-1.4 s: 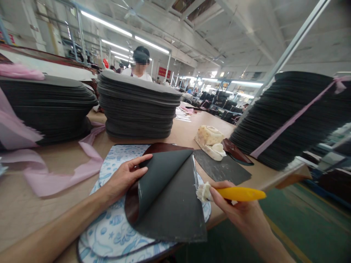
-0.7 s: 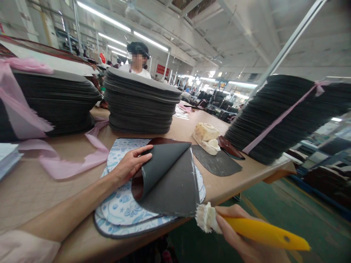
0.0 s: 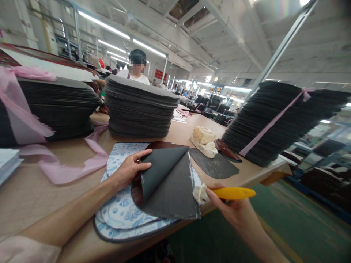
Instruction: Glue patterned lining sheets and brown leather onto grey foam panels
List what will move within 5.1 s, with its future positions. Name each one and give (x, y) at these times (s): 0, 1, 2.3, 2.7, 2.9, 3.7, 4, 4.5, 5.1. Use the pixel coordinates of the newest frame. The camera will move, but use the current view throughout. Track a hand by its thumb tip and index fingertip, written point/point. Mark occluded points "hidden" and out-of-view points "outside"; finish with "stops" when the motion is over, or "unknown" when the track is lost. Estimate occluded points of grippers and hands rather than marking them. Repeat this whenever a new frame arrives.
yellow-handled glue brush: (224, 194) (202, 188) (165, 186) (167, 195) (177, 195) (230, 213) (250, 219) (222, 204) (251, 190)
brown leather piece: (159, 164) (157, 161) (161, 161) (162, 160) (162, 161) (163, 160) stops
left hand: (154, 165)/(152, 151) (149, 170)/(152, 153) (140, 157)/(139, 152) (140, 157)/(139, 151) (140, 157)/(139, 151) (140, 160)/(139, 149) (143, 160)/(140, 149) stops
right hand: (207, 191)/(205, 190) (179, 194)/(177, 186) (141, 189)/(140, 187) (144, 203)/(141, 203) (157, 204)/(153, 204) (207, 215)/(202, 216) (226, 220)/(220, 218) (208, 212)/(201, 205) (232, 191)/(226, 187)

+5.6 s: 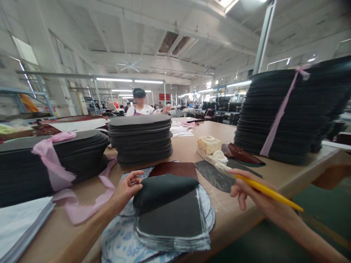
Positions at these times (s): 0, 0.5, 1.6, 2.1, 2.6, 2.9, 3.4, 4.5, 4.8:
yellow-handled glue brush: (257, 186) (231, 207) (241, 243) (229, 235) (227, 210) (224, 206) (222, 193) (215, 177) (214, 177)
brown leather piece: (166, 186) (176, 201) (179, 193) (177, 190) (176, 189) (179, 184) (182, 171) (184, 164) (185, 164)
grey foam panel with patterned lining: (171, 218) (171, 218) (171, 218) (171, 218) (169, 221) (180, 209) (188, 193) (185, 182) (185, 183)
left hand: (145, 185)/(143, 174) (147, 224)/(162, 205) (151, 214)/(158, 208) (150, 203)/(155, 197) (137, 217)/(152, 208) (173, 209)/(179, 196) (193, 188)/(194, 189) (190, 181)/(193, 190) (188, 181)/(192, 190)
right hand: (238, 180)/(229, 172) (219, 208)/(217, 208) (225, 240)/(216, 237) (214, 237)/(207, 233) (207, 206)/(208, 200) (205, 200)/(206, 194) (201, 190)/(204, 183) (195, 178)/(200, 171) (196, 178)/(200, 171)

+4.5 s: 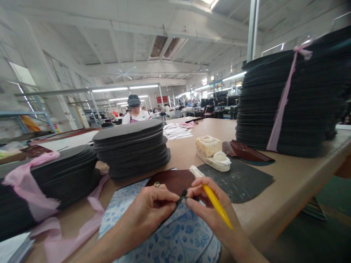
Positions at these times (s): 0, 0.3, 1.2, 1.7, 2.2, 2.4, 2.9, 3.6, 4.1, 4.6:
yellow-handled glue brush: (211, 196) (210, 195) (195, 189) (163, 119) (120, 193) (118, 202) (141, 206) (151, 249) outside outside
grey foam panel with patterned lining: (181, 199) (181, 200) (175, 182) (129, 168) (155, 244) (152, 243) (150, 239) (157, 236) (155, 241) (146, 248)
left hand: (179, 206)/(184, 217) (177, 205)/(183, 217) (168, 200)/(168, 188) (125, 188)/(131, 178) outside/(108, 229) (107, 235)/(105, 208) (118, 234)/(120, 204) (110, 231)/(116, 200) (119, 225)/(118, 196) (112, 224)/(113, 194)
right hand: (186, 199)/(193, 188) (187, 199)/(192, 188) (179, 187)/(184, 184) (148, 125)/(150, 120) (118, 200)/(114, 202) (114, 216)/(112, 217) (130, 220)/(129, 217) outside outside outside

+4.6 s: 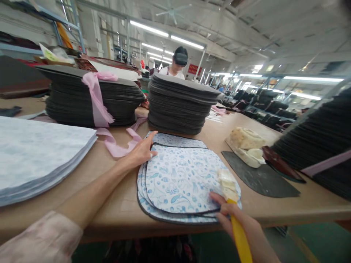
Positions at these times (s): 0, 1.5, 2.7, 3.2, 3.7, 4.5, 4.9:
yellow-handled glue brush: (235, 216) (198, 157) (211, 158) (193, 152) (201, 160) (216, 173) (213, 208)
grey foam panel with patterned lining: (186, 179) (181, 173) (187, 174) (186, 175) (189, 181) (188, 177) (191, 179)
left hand: (156, 153)/(157, 132) (152, 152)/(153, 132) (175, 161)/(171, 147) (160, 162)/(159, 149) (176, 174)/(174, 156) (163, 162)/(159, 149) (151, 162)/(151, 148)
right hand: (213, 214)/(216, 221) (191, 156)/(188, 156) (205, 157)/(204, 158) (191, 153)/(188, 153) unknown

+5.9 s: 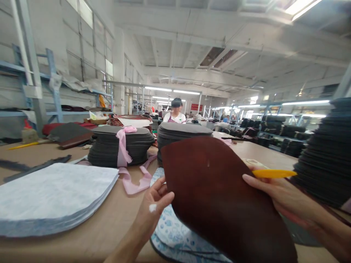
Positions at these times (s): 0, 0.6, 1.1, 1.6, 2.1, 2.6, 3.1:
yellow-handled glue brush: (271, 174) (252, 200) (253, 206) (255, 213) (266, 176) (280, 156) (203, 196)
brown leather piece: (219, 194) (202, 196) (199, 188) (202, 197) (213, 186) (230, 154) hidden
left hand: (174, 192)/(173, 174) (174, 181)/(174, 174) (171, 173)/(170, 171) (169, 166)/(167, 168) (180, 216)/(185, 206) (157, 204)/(155, 192) (154, 182)/(150, 176)
right hand: (242, 175)/(234, 168) (233, 196)/(228, 188) unknown

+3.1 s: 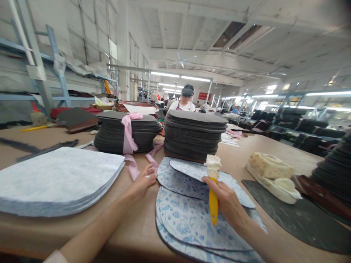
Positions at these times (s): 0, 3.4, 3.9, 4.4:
yellow-handled glue brush: (213, 190) (299, 161) (289, 158) (301, 166)
grey foam panel with patterned lining: (197, 173) (200, 189) stops
right hand: (213, 191)/(200, 183) (288, 165)/(292, 167) (282, 165)/(284, 166) (298, 159)/(301, 172)

